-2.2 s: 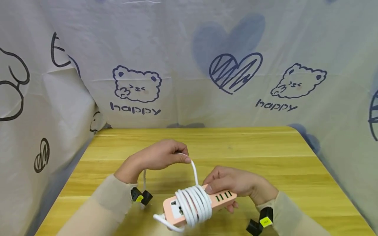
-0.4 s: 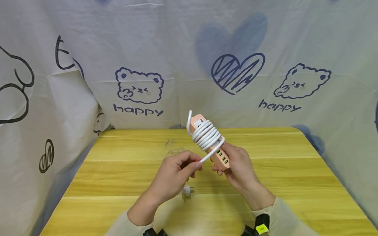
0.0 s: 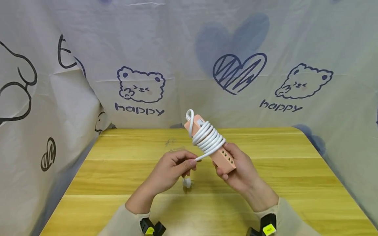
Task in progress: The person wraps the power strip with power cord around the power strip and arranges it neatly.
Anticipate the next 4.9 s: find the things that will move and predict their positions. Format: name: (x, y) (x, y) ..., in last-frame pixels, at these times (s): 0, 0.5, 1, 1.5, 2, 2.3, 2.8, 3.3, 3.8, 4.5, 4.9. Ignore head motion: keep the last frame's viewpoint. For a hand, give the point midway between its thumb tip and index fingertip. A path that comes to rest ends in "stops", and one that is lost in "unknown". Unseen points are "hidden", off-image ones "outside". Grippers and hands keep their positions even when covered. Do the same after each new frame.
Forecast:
pink power strip with white cord: (210, 142) (210, 147) (200, 212) (203, 162) (205, 154) (205, 160) (204, 166) (205, 170) (203, 170) (205, 170) (202, 170)
left hand: (195, 159) (187, 162) (189, 166) (193, 151) (193, 154) (195, 160) (192, 164) (192, 166) (190, 160) (189, 156) (187, 156)
right hand: (216, 144) (216, 152) (208, 197) (205, 163) (208, 157) (206, 164) (204, 171) (211, 180) (207, 179) (208, 181) (206, 178)

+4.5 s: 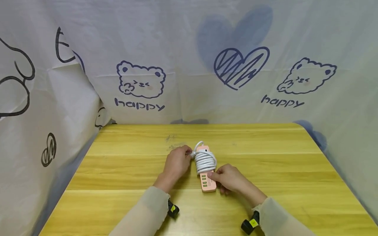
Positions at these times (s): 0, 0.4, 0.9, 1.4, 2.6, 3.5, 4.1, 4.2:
pink power strip with white cord: (206, 166) (202, 166) (202, 165) (206, 163) (205, 161) (202, 160) stops
right hand: (209, 176) (207, 173) (205, 173) (208, 170) (210, 158) (204, 165) stops

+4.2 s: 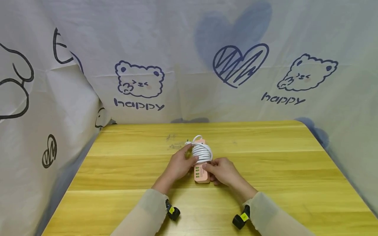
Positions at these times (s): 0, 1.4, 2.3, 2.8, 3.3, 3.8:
left hand: (193, 148) (188, 145) (192, 147) (202, 152) (201, 155) unknown
right hand: (203, 166) (207, 160) (210, 158) (212, 150) (211, 150) unknown

